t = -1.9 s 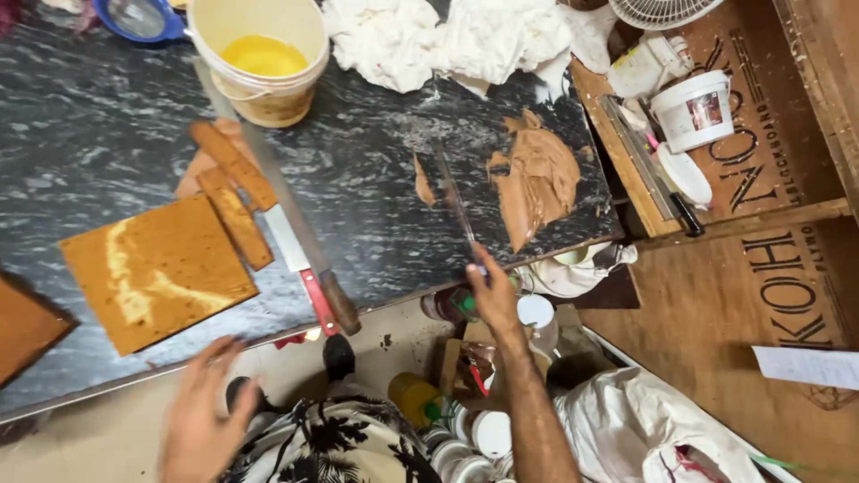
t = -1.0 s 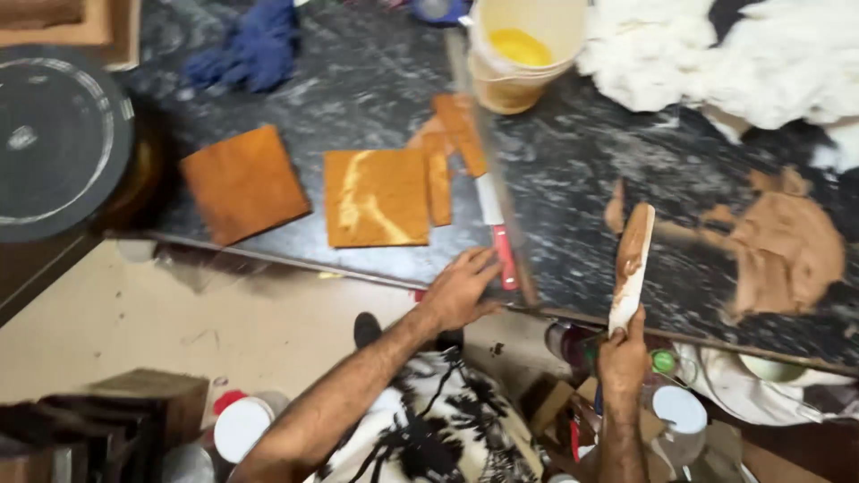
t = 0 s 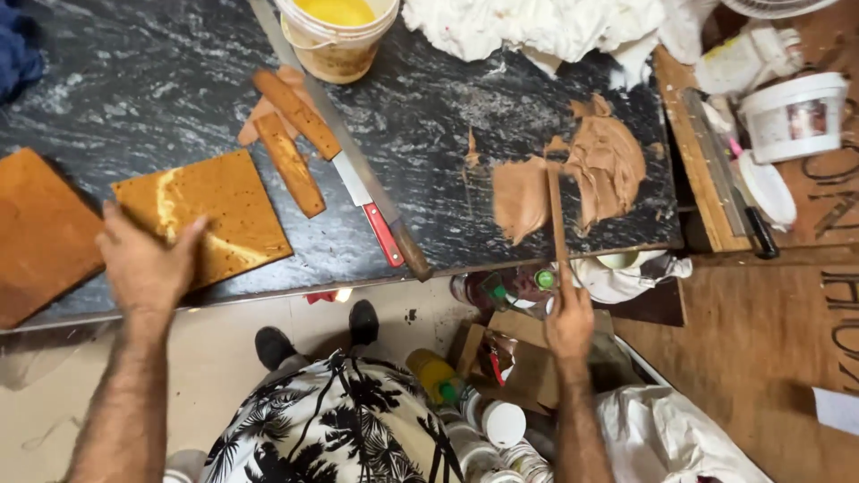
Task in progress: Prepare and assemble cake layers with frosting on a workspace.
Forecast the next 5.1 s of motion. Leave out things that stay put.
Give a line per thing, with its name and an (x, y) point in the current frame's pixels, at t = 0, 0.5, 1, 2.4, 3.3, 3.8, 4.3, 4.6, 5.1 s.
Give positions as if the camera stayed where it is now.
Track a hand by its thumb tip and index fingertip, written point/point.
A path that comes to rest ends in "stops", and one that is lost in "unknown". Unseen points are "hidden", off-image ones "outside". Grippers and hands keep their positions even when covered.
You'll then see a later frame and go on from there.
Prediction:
blue-handled icing spatula: (560, 241) (489, 271) (275, 228) (289, 227) (311, 241) (290, 213) (252, 315) (504, 237) (485, 211)
square cake layer with pale streaks: (204, 221) (204, 213) (214, 203) stops
dark brown square cake layer: (34, 235) (34, 235) (3, 243) (8, 238) (4, 227) stops
left hand: (209, 223)/(121, 204) (256, 201)/(199, 155) (90, 292)/outside (4, 246)/outside (171, 253)/(166, 228) (159, 253)/(166, 229) (134, 255)/(155, 228) (153, 270)/(145, 239) (152, 267)/(145, 240)
right hand: (553, 294)/(561, 264) (498, 311)/(497, 284) (311, 286)/(303, 255) (313, 284)/(310, 252) (330, 302)/(326, 270) (316, 269)/(306, 236) (295, 374)/(287, 338) (498, 278)/(509, 262) (492, 255)/(492, 236)

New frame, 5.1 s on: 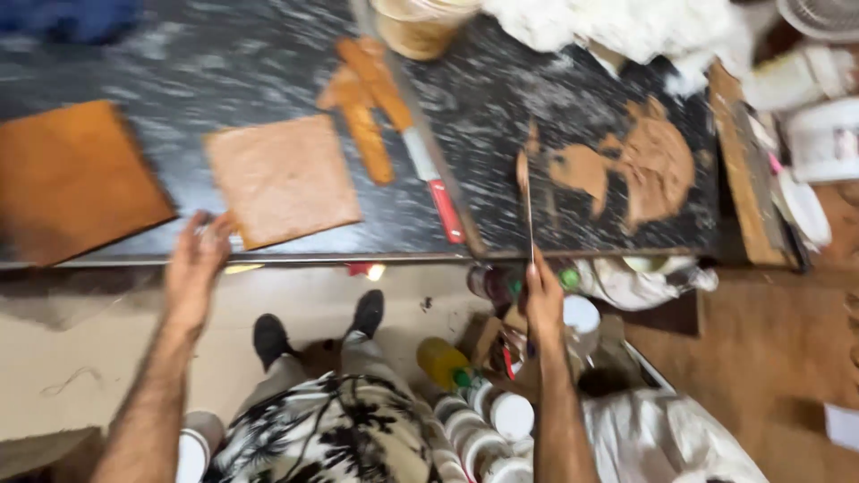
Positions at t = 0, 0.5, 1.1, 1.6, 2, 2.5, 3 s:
blue-handled icing spatula: (529, 225) (386, 230) (358, 214) (290, 230) (381, 221) (447, 257) (544, 184)
left hand: (213, 241)/(204, 214) (167, 283)/(169, 248) (149, 316)/(161, 282) (172, 331)/(174, 300) (187, 323)/(186, 295) (206, 315)/(206, 295) (247, 325)/(242, 309)
right hand: (532, 270)/(533, 252) (392, 288)/(391, 257) (376, 276)/(373, 244) (327, 291)/(315, 259) (404, 277)/(401, 246) (457, 313)/(459, 277) (519, 266)/(541, 219)

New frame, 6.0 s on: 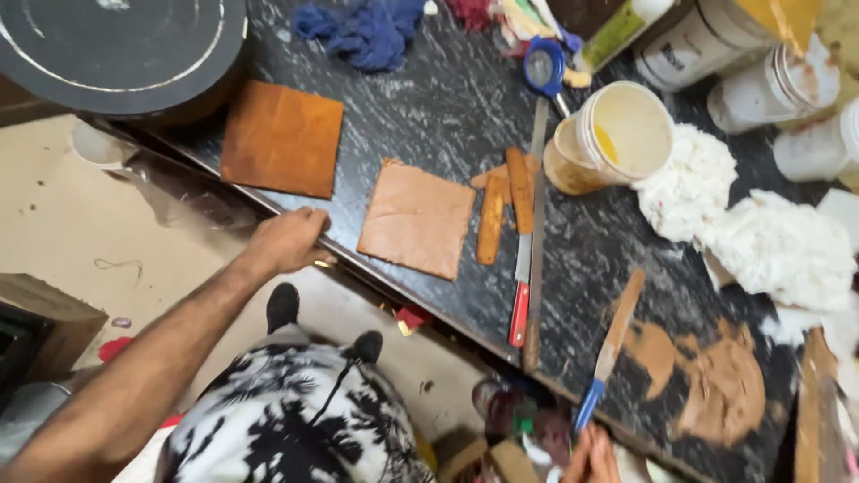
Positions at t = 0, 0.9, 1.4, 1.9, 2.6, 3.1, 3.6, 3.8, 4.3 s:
left hand: (333, 258)/(322, 229) (326, 259)/(324, 221) (329, 259)/(323, 220) (329, 258)/(328, 222) (321, 250)/(324, 220) (327, 255)/(324, 218) (324, 253)/(324, 218) (329, 256)/(322, 216) (331, 233)/(326, 210)

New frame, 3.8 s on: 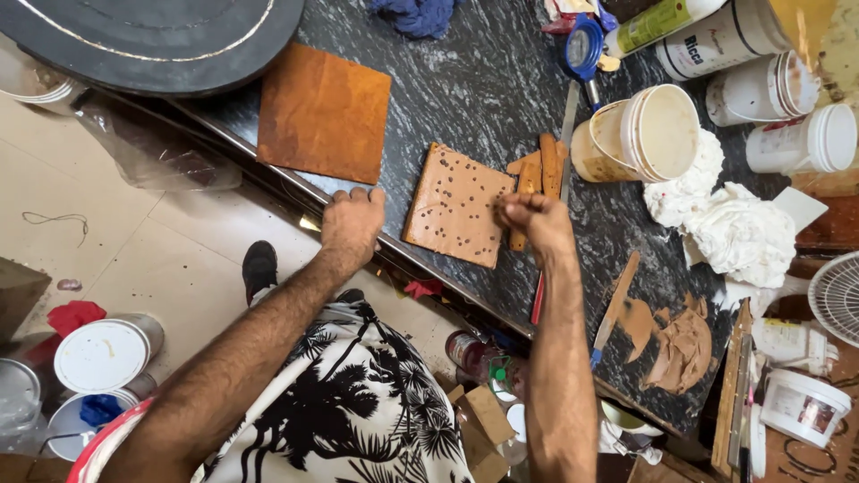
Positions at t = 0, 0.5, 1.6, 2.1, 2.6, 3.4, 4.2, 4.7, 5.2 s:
dark brown square cake layer: (323, 114) (323, 114) (323, 114) (344, 129) (455, 212) (477, 192) (482, 193) (478, 210) (474, 212)
left hand: (372, 242)/(368, 201) (384, 223)/(380, 199) (451, 237)/(465, 217) (316, 136)/(281, 107) (413, 185)/(393, 151) (442, 184)/(423, 156) (450, 186)/(424, 144) (495, 195)/(491, 167) (488, 200)/(485, 171)
right hand: (511, 208)/(507, 200) (477, 246)/(471, 238) (497, 241)/(493, 223) (429, 178)/(442, 161) (491, 200)/(507, 196) (484, 181)/(512, 159) (453, 189)/(466, 159) (490, 191)/(511, 166) (492, 193)/(509, 170)

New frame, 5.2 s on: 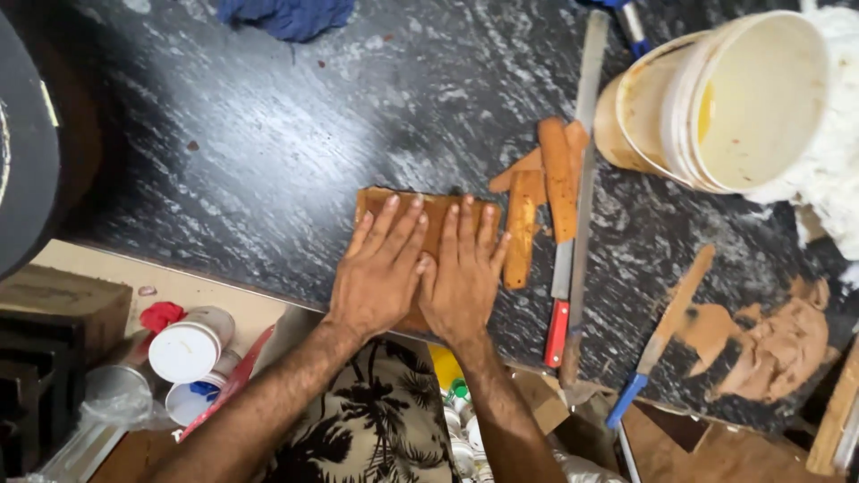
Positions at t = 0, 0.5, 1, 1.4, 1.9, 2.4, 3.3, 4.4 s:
dark brown square cake layer: (427, 255) (402, 276) (396, 299) (362, 259) (343, 216) (369, 225) (366, 243) (272, 346)
left hand: (424, 264)/(421, 219) (373, 264)/(325, 209) (375, 265)/(323, 220) (337, 214)/(317, 189) (358, 138)/(283, 120) (419, 218)/(401, 156) (439, 203)/(428, 167) (93, 372)/(83, 328)
right hand: (429, 254)/(460, 209) (397, 237)/(377, 194) (610, 315)/(644, 274) (580, 359)/(602, 320) (557, 336)/(581, 306) (518, 311)/(524, 278) (503, 321)/(542, 292) (278, 290)/(298, 229)

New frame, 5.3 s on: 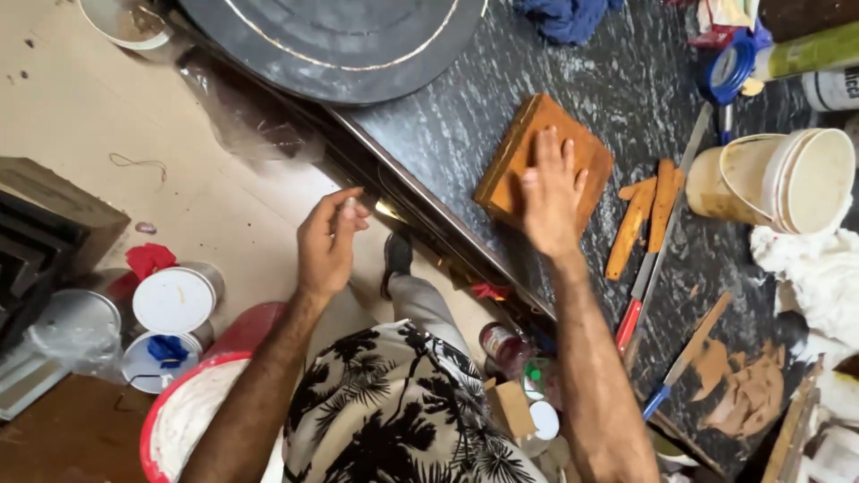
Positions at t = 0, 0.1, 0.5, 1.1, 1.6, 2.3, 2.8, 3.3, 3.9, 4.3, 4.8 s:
square cake layer with pale streaks: hidden hidden hidden hidden hidden hidden hidden hidden hidden (667, 227) (645, 240)
dark brown square cake layer: (548, 168) (547, 169) (547, 169) (547, 169) (547, 169) (547, 169) (547, 169) (547, 169) (689, 214) (680, 238) (631, 248)
square gold cake board: hidden hidden hidden hidden hidden hidden (466, 359) (395, 319) (418, 82) outside (483, 10)
left hand: (348, 210)/(356, 193) (335, 221)/(343, 204) (295, 292)/(296, 275) (385, 326)/(382, 315) (412, 335)/(407, 327) (418, 333)/(412, 327) (417, 367)/(412, 350) (317, 352)/(304, 310) (306, 120)/(282, 68) (337, 49)/(337, 47) (604, 226)/(596, 194)
right hand: (527, 173)/(552, 134) (541, 175)/(570, 137) (534, 207)/(561, 184) (459, 284)/(458, 279) (478, 220)/(473, 221) (490, 238)/(483, 239) (520, 376)/(517, 367) (654, 294)/(642, 275) (707, 217)/(709, 185) (672, 277)/(691, 233) (620, 290)/(653, 273)

